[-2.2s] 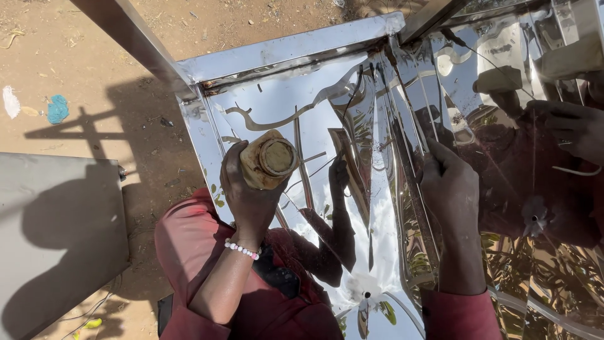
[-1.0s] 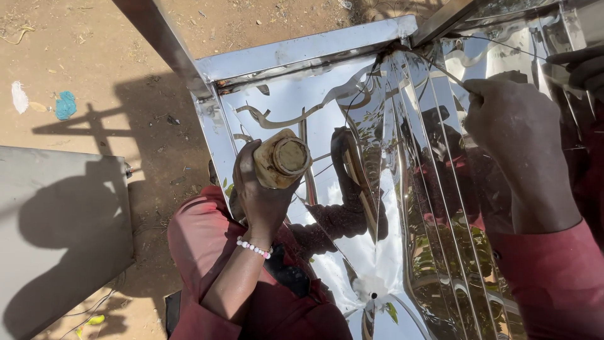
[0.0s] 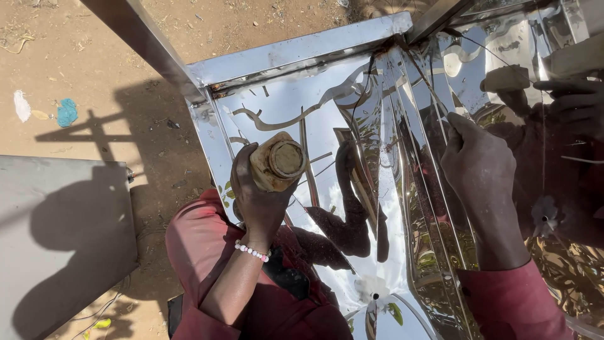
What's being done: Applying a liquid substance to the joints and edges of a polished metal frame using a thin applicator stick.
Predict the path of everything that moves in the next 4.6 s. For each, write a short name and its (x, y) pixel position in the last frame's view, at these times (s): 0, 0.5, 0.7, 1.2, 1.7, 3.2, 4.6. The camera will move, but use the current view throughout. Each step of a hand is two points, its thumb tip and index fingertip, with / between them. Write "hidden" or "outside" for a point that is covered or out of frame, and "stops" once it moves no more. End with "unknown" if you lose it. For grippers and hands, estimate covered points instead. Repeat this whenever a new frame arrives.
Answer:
small yellowish plastic bottle: (277, 162) (279, 162) (280, 162) (281, 162) (281, 162) (293, 171) (284, 161)
thin metal applicator stick: (437, 98) (415, 113) (399, 114) (397, 117) (395, 122) (412, 205) (383, 123)
left hand: (300, 166)/(252, 148) (300, 170)/(256, 145) (300, 170)/(256, 145) (300, 170)/(257, 145) (301, 170)/(258, 144) (286, 177)/(277, 155) (299, 171)/(262, 146)
right hand: (456, 134)/(452, 115) (414, 150)/(415, 138) (402, 151)/(403, 140) (396, 153)/(397, 143) (395, 159)/(395, 149) (470, 253)/(462, 235) (379, 139)/(371, 141)

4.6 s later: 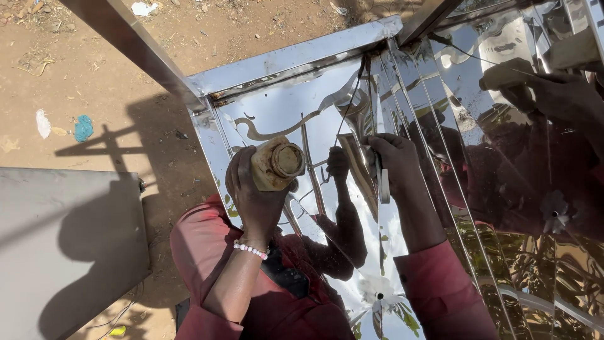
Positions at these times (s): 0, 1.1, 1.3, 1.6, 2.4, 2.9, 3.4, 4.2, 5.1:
small yellowish plastic bottle: (277, 163) (273, 163) (273, 163) (272, 163) (259, 171) (232, 200) (219, 211) (170, 211) (176, 228)
thin metal applicator stick: (373, 123) (379, 123) (379, 122) (390, 121) (350, 126) (358, 137) (315, 143) (239, 181) (289, 141)
left hand: (292, 173)/(253, 150) (288, 173)/(249, 149) (288, 173)/(249, 150) (287, 170)/(247, 148) (283, 171)/(237, 153) (254, 189)/(203, 190) (248, 201)/(188, 207) (214, 207)/(197, 212) (217, 220)/(140, 238)
right hand: (370, 139)/(363, 141) (379, 144)/(370, 142) (378, 141)/(369, 141) (387, 146)/(381, 147) (346, 145)/(337, 147) (359, 154)/(347, 160) (310, 154)/(303, 163) (243, 191)/(239, 202) (307, 145)/(311, 148)

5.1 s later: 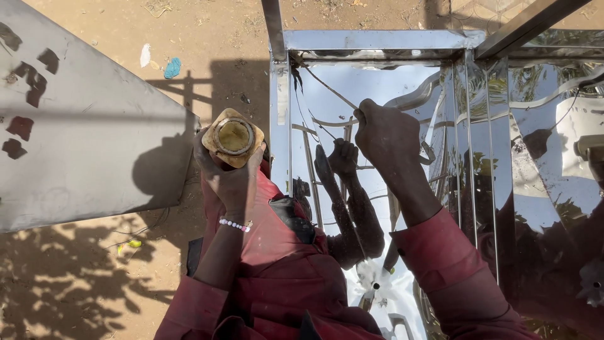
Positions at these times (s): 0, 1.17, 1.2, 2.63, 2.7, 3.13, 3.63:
small yellowish plastic bottle: (232, 138) (244, 138) (244, 138) (257, 133) stops
thin metal applicator stick: (347, 102) (383, 178) (380, 177) (373, 101) (369, 100) (366, 87) (362, 88)
left hand: (263, 148)/(204, 133) (253, 140)/(218, 129) (259, 141)/(217, 130) (279, 147)/(232, 122) stops
right hand: (362, 110)/(364, 116) (469, 213)/(463, 201) (463, 212)/(456, 201) (406, 126)/(412, 119) (400, 120)/(402, 115) (390, 94)/(386, 92) (391, 100)/(387, 95)

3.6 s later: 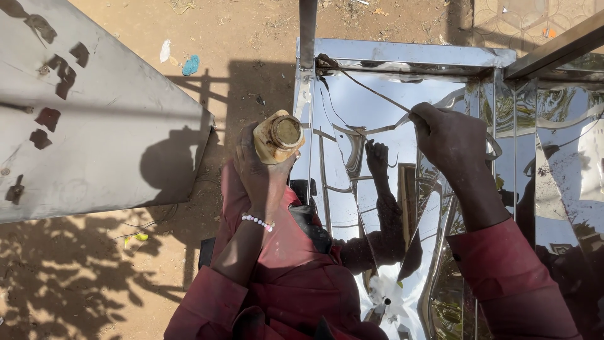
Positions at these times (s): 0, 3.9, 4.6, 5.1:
thin metal applicator stick: (389, 100) (404, 117) (388, 114) (394, 116)
right hand: (418, 114)/(414, 109) (422, 132)/(423, 132) (404, 127)/(404, 126) (409, 127)/(409, 127)

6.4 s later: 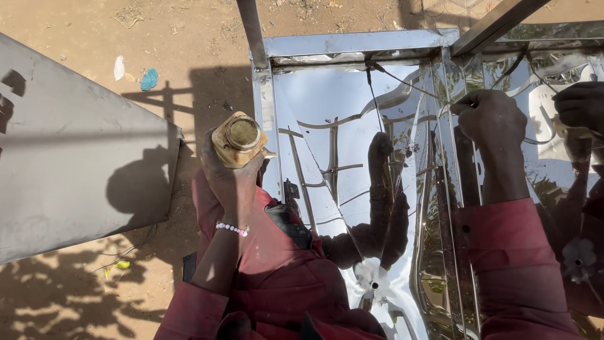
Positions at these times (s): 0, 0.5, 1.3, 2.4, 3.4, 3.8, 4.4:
thin metal applicator stick: (436, 97) (420, 114) (329, 115) (325, 120) (332, 114) (337, 102) (345, 107)
left hand: (263, 142)/(236, 125) (250, 154)/(221, 135) (264, 152)/(206, 130) (267, 149)/(214, 126) (273, 148)/(218, 128) (267, 149)/(213, 127) (266, 148)/(210, 125)
right hand: (455, 108)/(458, 108) (446, 141)/(445, 138) (344, 133)/(345, 131) (338, 133)/(338, 135) (353, 123)/(353, 123) (361, 110)/(362, 112) (368, 115)/(367, 116)

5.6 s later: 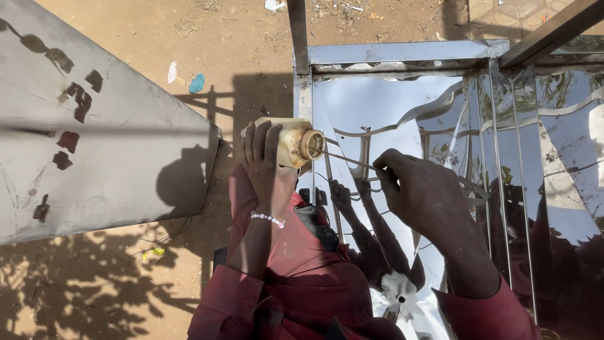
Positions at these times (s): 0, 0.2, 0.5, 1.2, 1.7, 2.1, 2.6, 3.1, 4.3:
small yellowish plastic bottle: (286, 143) (284, 138) (277, 136) stops
thin metal applicator stick: (363, 164) (379, 168) (413, 158) (381, 109) (383, 104) (379, 110) (381, 106) (371, 115) (360, 127)
left hand: (290, 147)/(278, 127) (300, 146)/(263, 126) (296, 149)/(252, 126) (300, 146)/(260, 119) stops
right hand: (383, 174)/(382, 169) (417, 188)/(413, 180) (465, 193)/(463, 188) (405, 122)/(401, 116) (410, 117)/(406, 112) (402, 122)/(398, 117) (405, 121)/(401, 114) (390, 128)/(389, 124) (377, 149)/(377, 145)

